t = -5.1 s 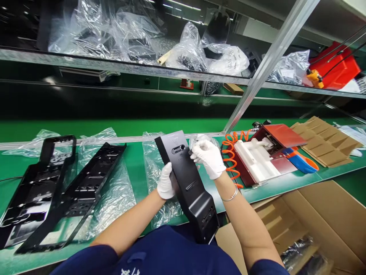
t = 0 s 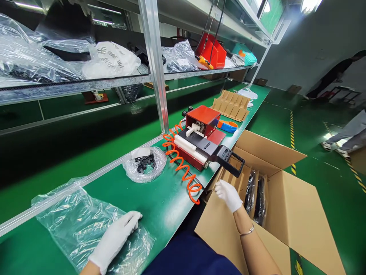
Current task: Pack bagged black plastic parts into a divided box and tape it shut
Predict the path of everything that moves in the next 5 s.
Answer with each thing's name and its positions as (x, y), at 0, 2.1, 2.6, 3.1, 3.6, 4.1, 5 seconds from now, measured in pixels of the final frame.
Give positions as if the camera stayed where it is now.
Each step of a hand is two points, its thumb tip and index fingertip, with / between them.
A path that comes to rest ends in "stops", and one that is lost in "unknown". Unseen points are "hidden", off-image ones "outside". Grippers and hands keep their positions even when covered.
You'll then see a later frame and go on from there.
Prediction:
black plastic panel: (214, 151) (170, 143) (111, 154) (140, 135) (147, 130) (125, 151) (154, 167)
left hand: (140, 215)/(140, 221) (151, 196)/(147, 192) unknown

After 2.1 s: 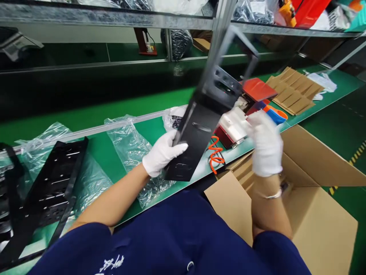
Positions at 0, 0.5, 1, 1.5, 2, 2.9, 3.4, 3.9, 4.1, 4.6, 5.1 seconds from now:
black plastic panel: (207, 111) (156, 104) (182, 94) (190, 91) (167, 105) (186, 128) (208, 150) (211, 159) (198, 163) (235, 151) (230, 181)
clear plastic bag: (134, 153) (134, 153) (134, 153) (134, 153) (134, 153) (134, 153) (134, 153) (134, 153) (134, 153) (140, 147) (133, 145)
right hand: (252, 131)/(250, 116) (176, 148)/(180, 131) (191, 140)/(198, 126) (195, 138)/(204, 123) (182, 160)/(185, 135) (241, 143)/(249, 127) (243, 149)/(250, 145) (250, 162)/(258, 156) (248, 154)/(235, 149) (272, 167)/(273, 157) (265, 187)/(265, 177)

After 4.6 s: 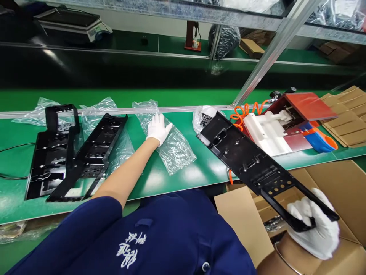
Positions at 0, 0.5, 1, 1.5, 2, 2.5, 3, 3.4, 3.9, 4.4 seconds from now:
black plastic panel: (257, 168) (244, 197) (231, 189) (223, 182) (220, 178) (220, 174) (216, 168) (207, 159) (190, 151) (192, 143)
clear plastic bag: (166, 137) (162, 134) (164, 132) (162, 129) (161, 128) (165, 131) (169, 134) (180, 139) (182, 144) (192, 143)
left hand: (171, 127)/(162, 117) (182, 158)/(177, 163) (187, 162)/(180, 165) (188, 153)/(182, 155) (189, 152)/(183, 156) (195, 154)/(189, 159) (197, 155)/(192, 160) (208, 169)/(202, 174) (215, 173)/(210, 178) (214, 178)/(210, 181)
right hand: (312, 205)/(316, 193) (295, 224)/(296, 211) (274, 207)/(272, 198) (264, 199)/(263, 193) (258, 192)/(255, 186) (255, 189)/(254, 184) (251, 183)/(252, 178) (242, 175)/(241, 172) (226, 164)/(230, 157) (221, 159)/(220, 154)

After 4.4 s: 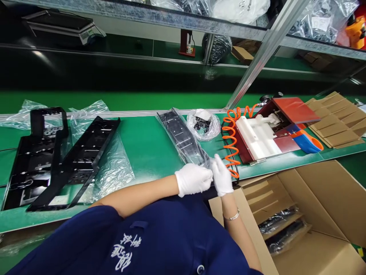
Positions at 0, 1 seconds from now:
black plastic panel: (186, 145) (199, 156)
clear plastic bag: (186, 145) (196, 152)
left hand: (207, 179)/(204, 183) (173, 135)/(174, 124)
right hand: (214, 160)/(214, 155) (235, 182)/(231, 175)

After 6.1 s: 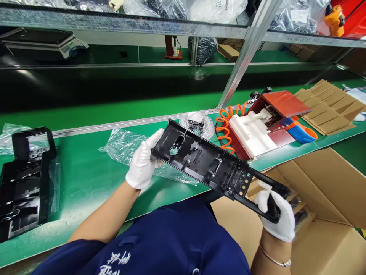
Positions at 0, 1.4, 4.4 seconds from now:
black plastic panel: (214, 170) (207, 166) (179, 172)
right hand: (272, 190)/(261, 186) (290, 197)/(263, 192) (169, 129)/(172, 133)

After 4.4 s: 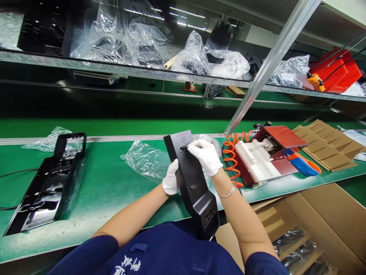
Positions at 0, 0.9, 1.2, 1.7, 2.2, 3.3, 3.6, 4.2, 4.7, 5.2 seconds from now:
black plastic panel: (192, 183) (190, 185) (191, 185) (212, 181) (294, 218) (271, 175) stops
clear plastic bag: (149, 160) (149, 160) (149, 160) (149, 160) (149, 160) (149, 160) (149, 160) (172, 171) (170, 169) (168, 172)
right hand: (189, 146)/(190, 149) (180, 144)/(178, 140) (188, 145)/(186, 136) (237, 208)/(233, 197) (332, 259)/(320, 248) unknown

